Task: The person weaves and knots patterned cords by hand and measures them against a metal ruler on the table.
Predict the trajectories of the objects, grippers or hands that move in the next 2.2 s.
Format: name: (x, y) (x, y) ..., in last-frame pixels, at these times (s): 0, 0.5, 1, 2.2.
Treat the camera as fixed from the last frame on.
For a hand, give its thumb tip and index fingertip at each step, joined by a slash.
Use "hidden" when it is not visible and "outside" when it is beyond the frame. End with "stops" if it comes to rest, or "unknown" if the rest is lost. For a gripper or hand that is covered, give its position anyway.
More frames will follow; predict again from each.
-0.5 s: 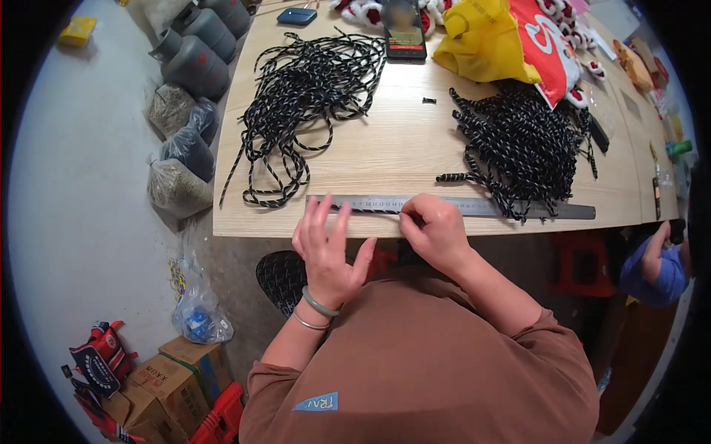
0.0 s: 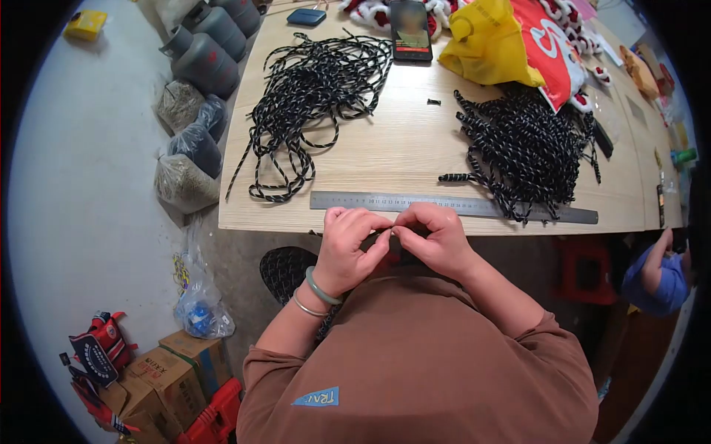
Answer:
black cord with white flecks: (383, 231) (339, 213) (336, 210) (330, 212)
left hand: (386, 235)/(387, 228) (296, 211)/(297, 208) (306, 205)/(305, 202) (309, 221)/(305, 218)
right hand: (399, 232)/(400, 229) (387, 226)/(388, 225) (366, 219)/(369, 208) (354, 213)/(356, 214)

